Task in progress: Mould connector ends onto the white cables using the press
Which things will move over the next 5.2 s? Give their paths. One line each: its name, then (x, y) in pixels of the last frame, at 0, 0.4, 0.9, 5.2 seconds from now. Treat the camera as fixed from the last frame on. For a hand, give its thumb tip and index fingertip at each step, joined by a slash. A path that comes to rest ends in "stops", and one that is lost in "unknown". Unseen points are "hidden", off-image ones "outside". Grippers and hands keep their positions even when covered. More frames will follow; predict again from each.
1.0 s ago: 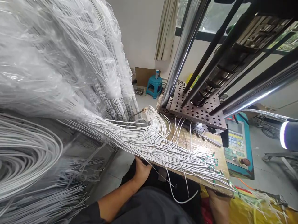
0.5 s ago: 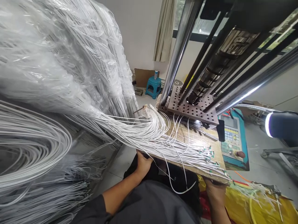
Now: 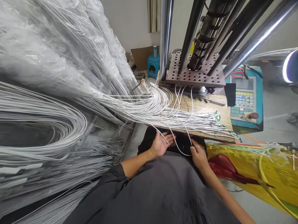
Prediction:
left hand: (157, 129)/(168, 131) (173, 130)/(187, 133) (198, 129)/(198, 127) unknown
right hand: (189, 147)/(188, 140) (185, 146)/(184, 138) (222, 126)/(215, 125) unknown

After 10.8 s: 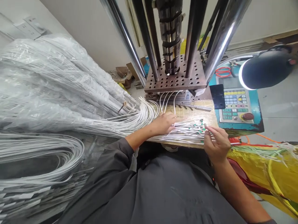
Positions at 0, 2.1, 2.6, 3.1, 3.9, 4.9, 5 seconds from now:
bunch of white cables: (166, 103) (168, 105) (167, 104) (162, 108) (140, 106) (146, 113) (146, 112)
metal connector holder bar: hidden hidden hidden (174, 91) (179, 107) hidden hidden
left hand: (175, 128)/(180, 121) (171, 100)/(174, 101) (171, 98)/(172, 101) (170, 103)/(168, 108) (137, 91)/(135, 90) (143, 131)/(145, 124) (143, 129)/(145, 122)
right hand: (207, 134)/(205, 128) (246, 130)/(243, 125) unknown

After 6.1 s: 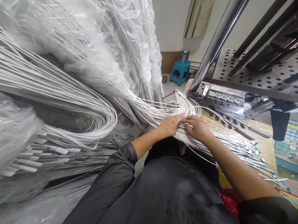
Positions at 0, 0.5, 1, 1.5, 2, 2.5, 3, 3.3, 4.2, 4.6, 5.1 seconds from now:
few white cables with green tips: hidden hidden hidden hidden hidden hidden hidden hidden (242, 144) (257, 142) (257, 141)
single white cable: (203, 157) (203, 157) (203, 157) (203, 157) (205, 163) (203, 159) hidden hidden hidden hidden hidden
left hand: (179, 123)/(185, 114) (179, 122)/(184, 114) (178, 123)/(184, 116) (199, 140)/(203, 133) (198, 153)/(204, 155) (208, 156)/(208, 153) (211, 144)/(215, 135) (207, 140)/(207, 139) (237, 147)/(229, 145) (257, 146)/(247, 146) (267, 147)/(247, 145)
right hand: (186, 125)/(181, 122) (187, 129)/(188, 128) (213, 140)/(211, 143) (245, 155)/(237, 151) (254, 181)/(254, 174) (259, 179)/(254, 176) (263, 169)/(260, 165) (252, 160)/(256, 156) (254, 167)/(262, 166) (257, 168)/(258, 166) (270, 170)/(274, 163)

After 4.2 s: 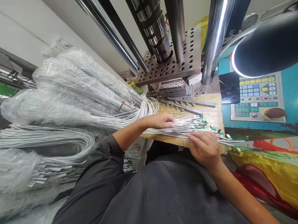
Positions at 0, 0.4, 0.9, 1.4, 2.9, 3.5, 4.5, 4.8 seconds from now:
metal connector holder bar: (183, 108) (183, 108) (183, 108) (183, 108) (178, 105) (173, 115) stops
few white cables with green tips: (179, 123) (182, 118) (178, 118) (176, 127) (161, 127) (164, 126) stops
left hand: (173, 127)/(171, 128) (181, 121)/(176, 124) (182, 120)/(178, 123) (180, 127)/(179, 132) (164, 122)/(169, 122) (161, 128)/(167, 126) stops
right hand: (191, 140)/(188, 137) (192, 140)/(188, 138) (197, 139)/(194, 132) (183, 121)/(182, 115) (188, 110)/(188, 109) (176, 125)/(180, 119) (175, 127)/(181, 120) (174, 127)/(180, 121)

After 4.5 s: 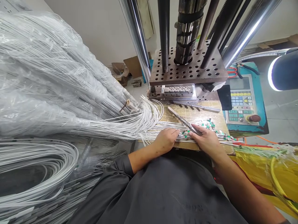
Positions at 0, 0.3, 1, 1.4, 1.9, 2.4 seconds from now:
few white cables with green tips: (180, 133) (180, 132) (179, 132) (178, 131) (174, 131) (169, 130)
left hand: (175, 135)/(180, 132) (175, 135)/(180, 132) (175, 135)/(180, 132) (174, 134)/(179, 131) (174, 131)/(179, 130) (178, 125)/(178, 123)

